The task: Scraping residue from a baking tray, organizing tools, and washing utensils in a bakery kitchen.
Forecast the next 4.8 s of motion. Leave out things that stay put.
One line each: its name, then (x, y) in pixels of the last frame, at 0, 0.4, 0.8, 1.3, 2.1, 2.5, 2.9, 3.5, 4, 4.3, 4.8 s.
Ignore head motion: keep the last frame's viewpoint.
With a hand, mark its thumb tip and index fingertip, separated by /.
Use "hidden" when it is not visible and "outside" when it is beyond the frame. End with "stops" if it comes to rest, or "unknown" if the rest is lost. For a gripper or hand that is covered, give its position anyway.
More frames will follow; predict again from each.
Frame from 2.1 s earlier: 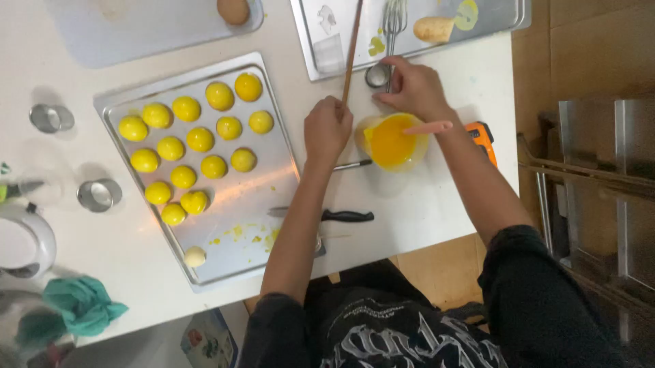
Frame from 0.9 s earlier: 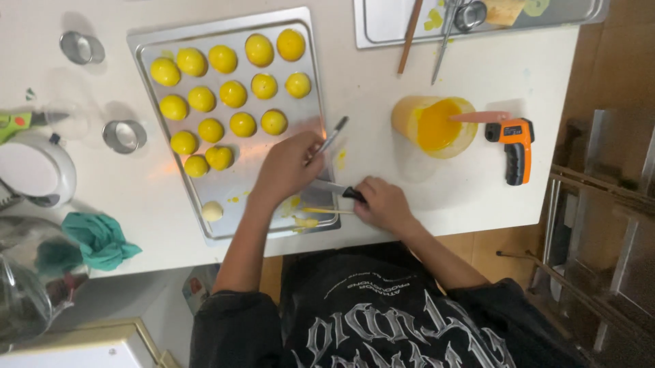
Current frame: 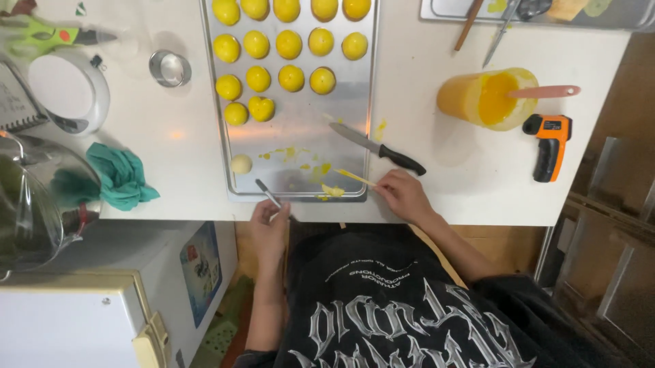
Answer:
black and white marker pen: (272, 197) (365, 167) (447, 181) (379, 170) outside (367, 13) stops
yellow-stained wooden skewer: (360, 180) (371, 163) (447, 170) (382, 170) outside outside outside outside outside outside hidden
teal cleaning cloth: (120, 177) (120, 177) (120, 177) (120, 177) (120, 177) (120, 177) (120, 177) (120, 177) (120, 177) (130, 245) (177, 229)
left hand: (288, 205)/(283, 203) (370, 171)/(367, 172) (423, 199)/(413, 185) (297, 209)/(288, 194) (248, 200)/(240, 193) (258, 204)/(236, 194) (268, 206)/(244, 188) (241, 226)/(238, 208) (208, 217)/(201, 214) (201, 216)/(171, 204) (201, 220)/(189, 217)
right hand: (376, 190)/(381, 188) (376, 190)/(372, 187) (412, 212)/(405, 202) (385, 194)/(389, 190) (436, 17)/(437, 20) (433, 11)/(443, 16) (373, 127)/(371, 115) (393, 152)/(395, 133) (388, 157)/(388, 148) (373, 179)/(370, 175) (350, 251)/(345, 245)

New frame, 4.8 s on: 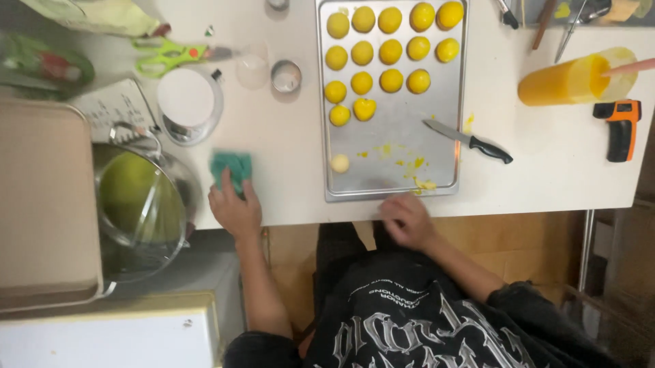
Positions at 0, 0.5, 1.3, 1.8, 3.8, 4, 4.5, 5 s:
teal cleaning cloth: (231, 170) outside stops
pointed chef's knife with wooden handle: hidden hidden hidden hidden hidden hidden (478, 122) (442, 169)
left hand: (240, 181)/(227, 178) (272, 205)/(261, 201) (312, 231)/(307, 230) (306, 227)/(301, 224) (296, 229)/(291, 226) (297, 232)/(292, 228) (300, 225)/(295, 221) (301, 232)/(298, 228)
right hand: (387, 218)/(384, 210) (372, 231)/(372, 228) (465, 152)/(466, 147) (485, 125)/(490, 111) (623, 273)/(631, 270) (607, 247)/(612, 242) (473, 121)/(492, 104) (486, 158)/(500, 166)

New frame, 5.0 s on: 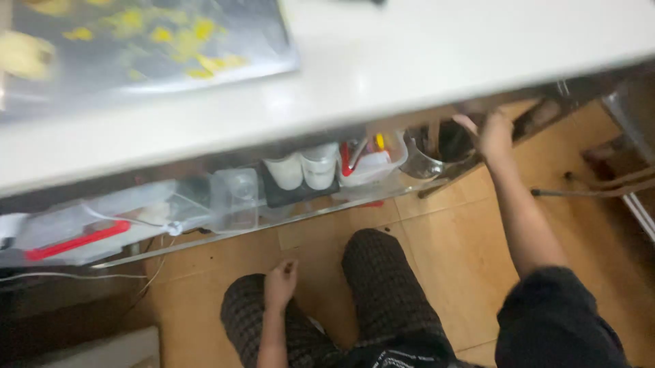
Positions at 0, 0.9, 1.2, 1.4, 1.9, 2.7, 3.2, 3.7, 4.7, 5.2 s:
pointed chef's knife with wooden handle: (419, 149) outside (331, 342) (313, 328) (356, 327) (432, 235) hidden hidden hidden hidden
left hand: (298, 267)/(294, 264) outside/(357, 365) outside/(353, 350) outside/(308, 361) outside (250, 263)/(207, 232) (280, 161)/(233, 129) (284, 175)/(246, 135) (284, 182)/(260, 150) (291, 201)/(263, 173)
right hand: (459, 122)/(478, 126) outside outside/(363, 358) outside/(344, 344) outside/(399, 354) (443, 260)/(439, 240) (442, 150)/(445, 141) (417, 125)/(416, 116) (434, 166)/(436, 165) (501, 250)/(504, 246)

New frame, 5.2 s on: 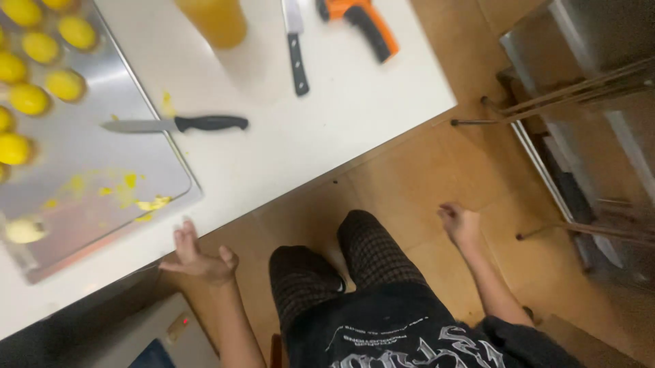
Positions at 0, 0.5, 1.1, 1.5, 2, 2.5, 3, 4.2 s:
left hand: (218, 242)/(186, 230) (396, 220)/(388, 185) (332, 27)/(269, 25) outside outside outside outside outside
right hand: (440, 208)/(443, 203) outside outside outside outside outside outside outside

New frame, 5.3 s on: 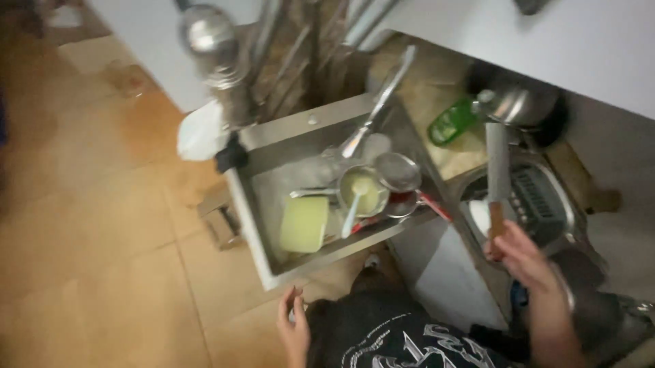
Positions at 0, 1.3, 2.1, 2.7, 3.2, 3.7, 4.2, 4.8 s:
rectangular cleaver with wooden handle: (497, 179) outside hidden outside outside outside outside outside
left hand: (299, 300)/(294, 290) outside outside outside outside outside outside outside
right hand: (499, 236)/(493, 220) outside outside outside outside outside outside outside

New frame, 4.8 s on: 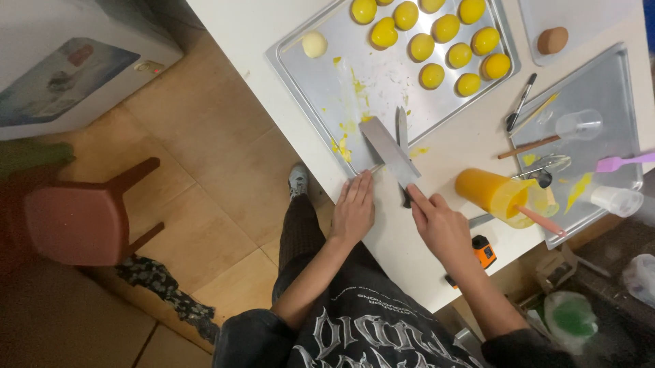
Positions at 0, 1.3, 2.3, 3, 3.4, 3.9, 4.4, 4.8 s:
rectangular cleaver with wooden handle: (392, 155) (385, 165) (383, 168) (399, 157) (398, 169) (385, 202) (411, 238) (434, 282)
left hand: (370, 201)/(369, 177) (368, 202)/(367, 176) (364, 200)/(368, 178) (339, 179)/(331, 160) (328, 159)/(323, 140) (327, 151)/(332, 141) (350, 161)/(352, 154) (535, 96)/(552, 80)
right hand: (415, 206)/(411, 186) (413, 214)/(407, 194) (417, 211)/(408, 194) (422, 209)/(420, 191) (420, 222)/(411, 208) (389, 247)/(389, 229) (409, 298)/(416, 280) (422, 330)/(432, 317)

